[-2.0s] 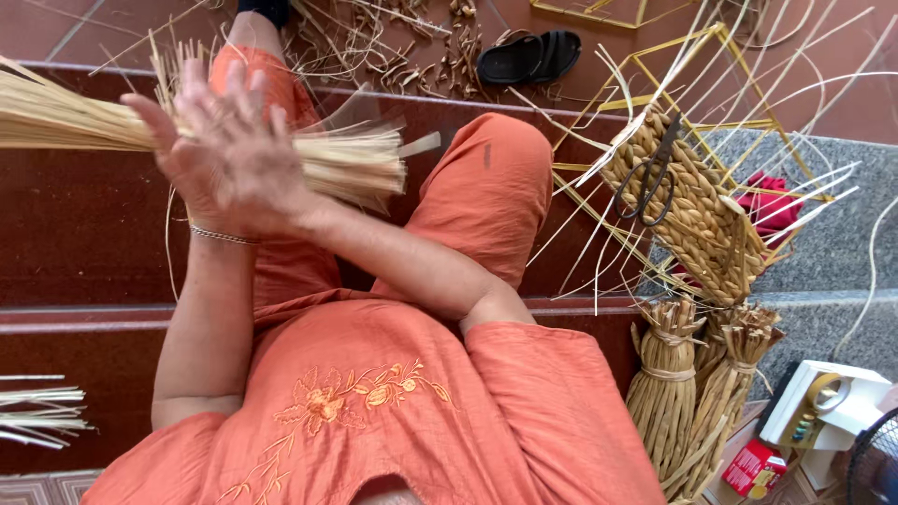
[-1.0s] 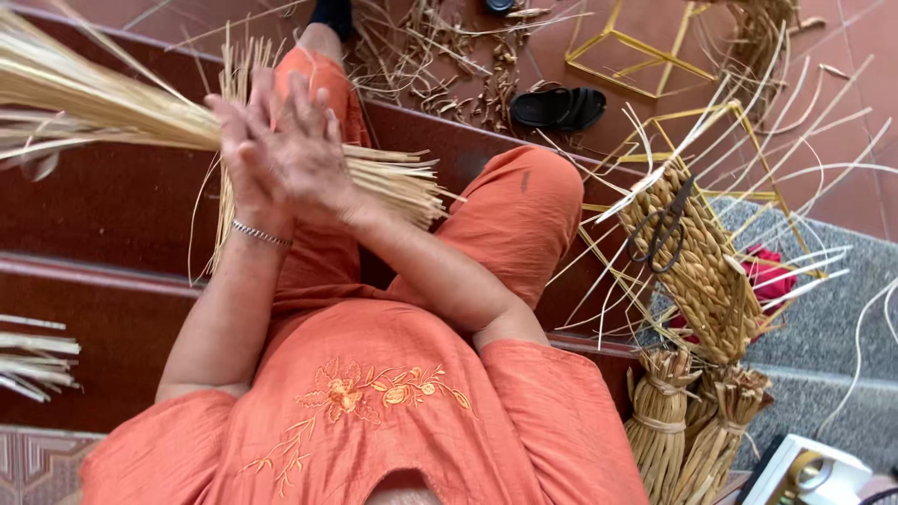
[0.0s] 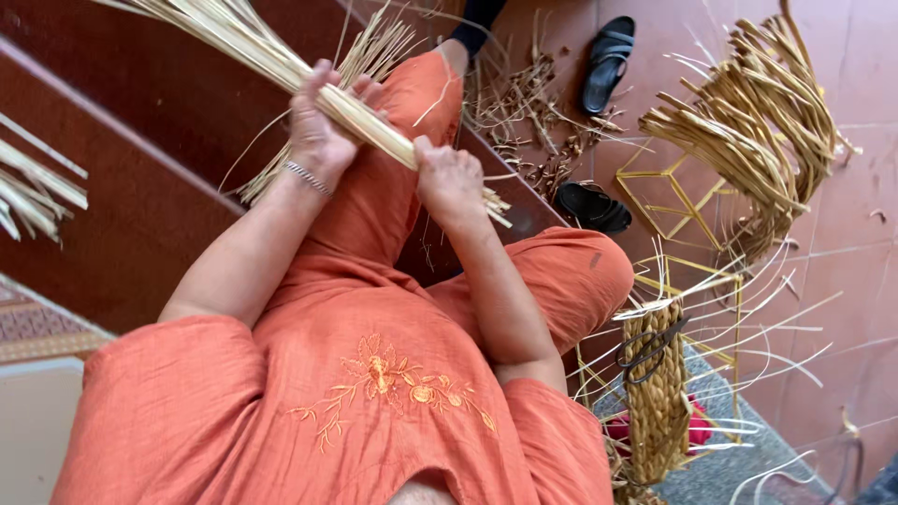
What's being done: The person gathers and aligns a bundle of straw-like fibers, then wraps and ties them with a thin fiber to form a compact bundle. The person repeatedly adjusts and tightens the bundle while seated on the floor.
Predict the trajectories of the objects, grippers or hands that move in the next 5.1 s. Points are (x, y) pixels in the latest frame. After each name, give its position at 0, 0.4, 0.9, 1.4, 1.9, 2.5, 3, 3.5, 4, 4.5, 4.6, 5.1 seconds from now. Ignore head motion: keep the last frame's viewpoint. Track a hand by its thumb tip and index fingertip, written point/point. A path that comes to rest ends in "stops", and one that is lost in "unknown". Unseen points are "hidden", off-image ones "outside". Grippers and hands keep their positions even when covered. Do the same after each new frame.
long bundle of pale straw fibers: (295, 74) (347, 94) (339, 77) (372, 46) (348, 55) (333, 58) (329, 58) (353, 60) (355, 26) (439, 10) (462, 23) (549, 155)
left hand: (325, 66)/(337, 75) (380, 92)/(400, 91) (372, 92)/(405, 49) (372, 60)/(442, 19) (328, 72)/(408, 39) (323, 57)/(391, 27) (329, 60)/(388, 36) (344, 56)/(382, 51) outside outside outside (610, 154)/(624, 151)
right hand: (427, 161)/(424, 153) (409, 169)/(408, 129) (398, 130)/(421, 79) (423, 87)/(442, 47) (389, 88)/(394, 48) (377, 68)/(394, 27) (368, 69)/(387, 43) (372, 105)/(377, 104) (451, 137)/(444, 125) (455, 190)/(457, 167) (446, 189)/(451, 166) (490, 161)/(499, 151)

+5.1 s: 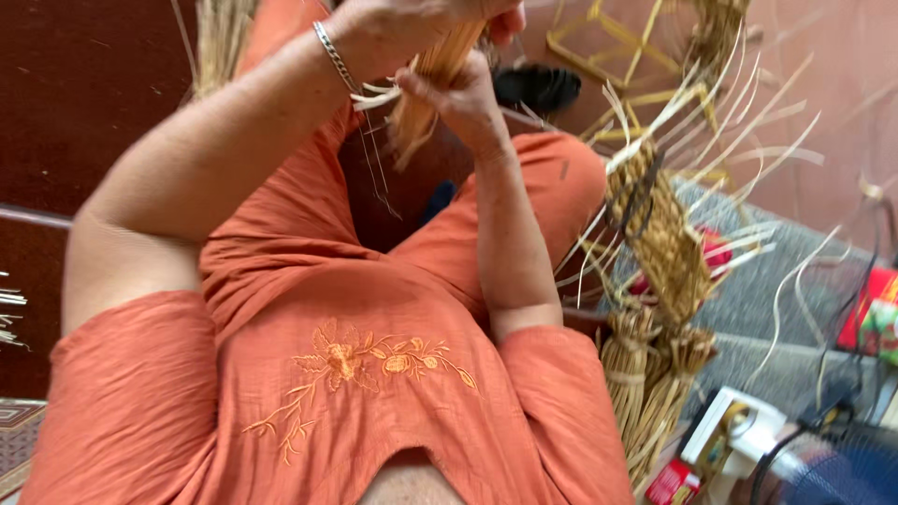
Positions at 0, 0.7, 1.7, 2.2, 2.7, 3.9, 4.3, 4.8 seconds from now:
long bundle of pale straw fibers: (452, 42) (487, 64) (505, 88) (501, 76) (597, 74) (564, 0) outside outside
left hand: (504, 7)/outside (526, 98)/(531, 79) (541, 152)/(552, 124) (542, 114)/(545, 88) (478, 29)/(481, 37) (337, 7)/(337, 7) outside outside
right hand: (402, 79)/(406, 65) (413, 111)/(420, 95) (410, 118)/(435, 85) (406, 119)/(418, 99) (614, 36)/(580, 57) outside outside (472, 41)/(427, 40)

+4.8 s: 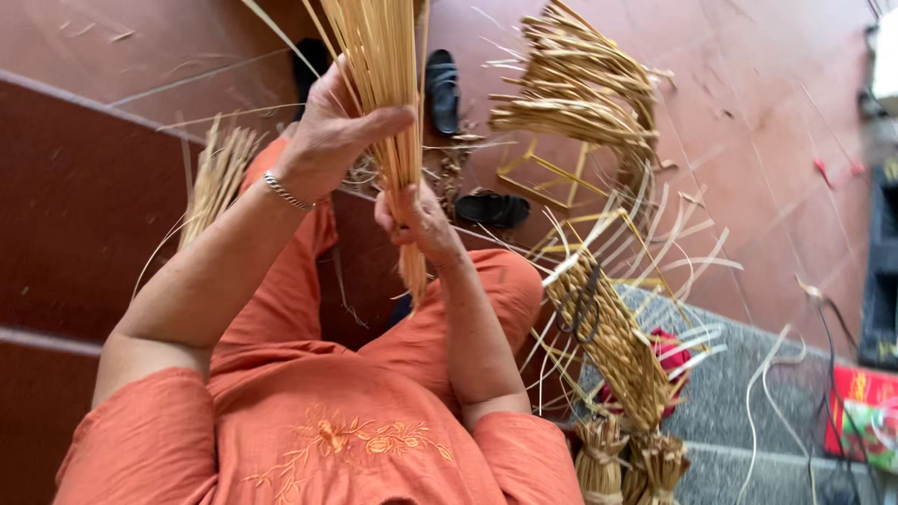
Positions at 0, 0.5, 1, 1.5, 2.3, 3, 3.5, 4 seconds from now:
long bundle of pale straw fibers: (389, 91) (336, 122) (321, 147) (319, 156) (305, 144) (246, 144) (233, 161) (239, 165)
left hand: (403, 116)/(401, 77) (291, 123)/(293, 101) (260, 154)/(254, 136) (246, 174)/(231, 144) (249, 167)/(245, 143) (271, 164)/(268, 119) (238, 143)/(261, 126) (244, 154)/(262, 128)
right hand: (416, 184)/(382, 181) (382, 176)/(369, 180) (370, 180)/(361, 191) (365, 187)/(354, 195) (368, 183)/(361, 187) (349, 196)/(342, 163) (337, 219)/(334, 169) (350, 208)/(350, 196)

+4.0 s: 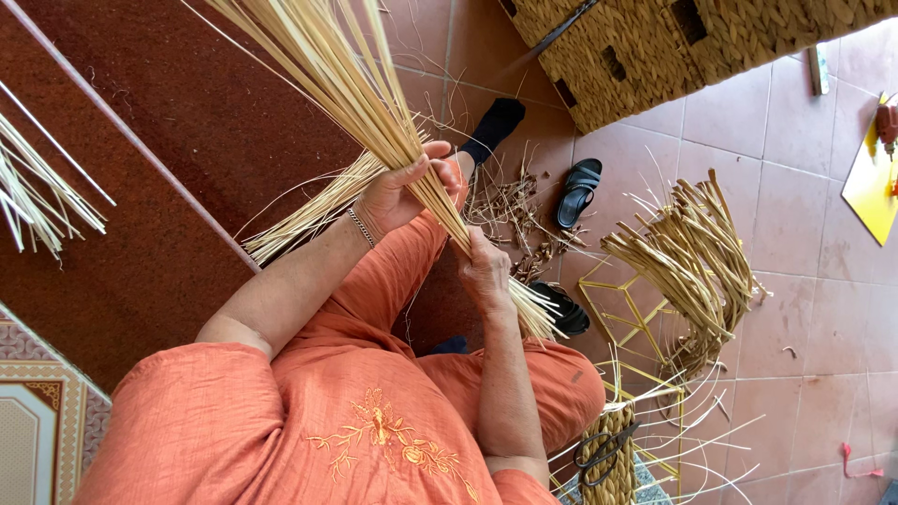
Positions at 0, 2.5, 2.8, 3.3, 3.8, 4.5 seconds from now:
long bundle of pale straw fibers: (404, 157) (423, 178) (334, 186) (367, 206) (393, 197) (405, 195)
right hand: (455, 239)/(462, 230) (459, 251)/(470, 241) (467, 257)/(461, 245) (523, 239)/(510, 234) (611, 279)/(633, 262) (621, 307)/(625, 299)

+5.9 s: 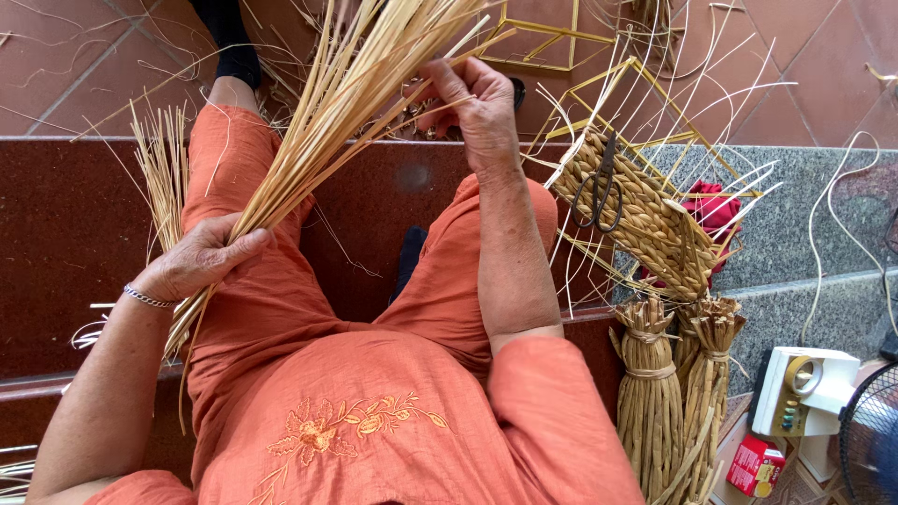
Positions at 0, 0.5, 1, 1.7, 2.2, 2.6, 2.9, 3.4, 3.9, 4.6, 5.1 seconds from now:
long bundle of pale straw fibers: (260, 213) (258, 211) (262, 212) (253, 207) (260, 207) (260, 212) (262, 209) (287, 207) (296, 206) (300, 195) (288, 192)
left hand: (262, 236)/(264, 252) (266, 227)/(277, 234) (272, 228)/(286, 232) (269, 217)/(279, 227) (273, 219)/(278, 236) (274, 226)/(280, 237) (280, 225)/(295, 220) (306, 222)/(275, 222) (302, 218)/(284, 202) (318, 198)/(322, 214) (285, 171)/(304, 188)
right hand: (445, 68)/(430, 76) (436, 88)/(439, 78) (402, 102)/(399, 91) (495, 87)/(547, 46) (402, 93)/(401, 96) (461, 60)/(454, 62) (443, 65)/(437, 55) (355, 132)/(352, 98) (379, 117)/(369, 91) (360, 134)/(362, 98) (369, 136)/(370, 123)

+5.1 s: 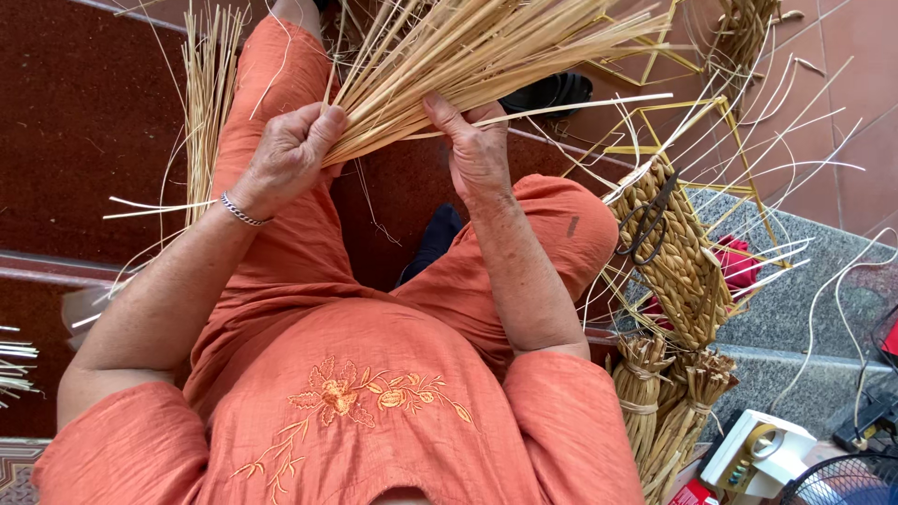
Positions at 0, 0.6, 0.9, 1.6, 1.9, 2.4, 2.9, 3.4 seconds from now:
long bundle of pale straw fibers: (334, 136) (344, 131) (373, 168) (368, 137) (192, 46) (55, 60) (77, 73) (127, 62)
left hand: (338, 113)/(350, 136) (352, 124)/(363, 115) (396, 206)/(393, 155) (381, 149)/(361, 139) (241, 34)/(224, 48) (113, 56)/(121, 48) (135, 74)/(140, 63) (194, 47)/(201, 57)
right hand: (433, 101)/(438, 87) (435, 111)/(441, 72) (471, 114)/(453, 33) (431, 44)/(418, 68) (383, 22)/(376, 5) unknown

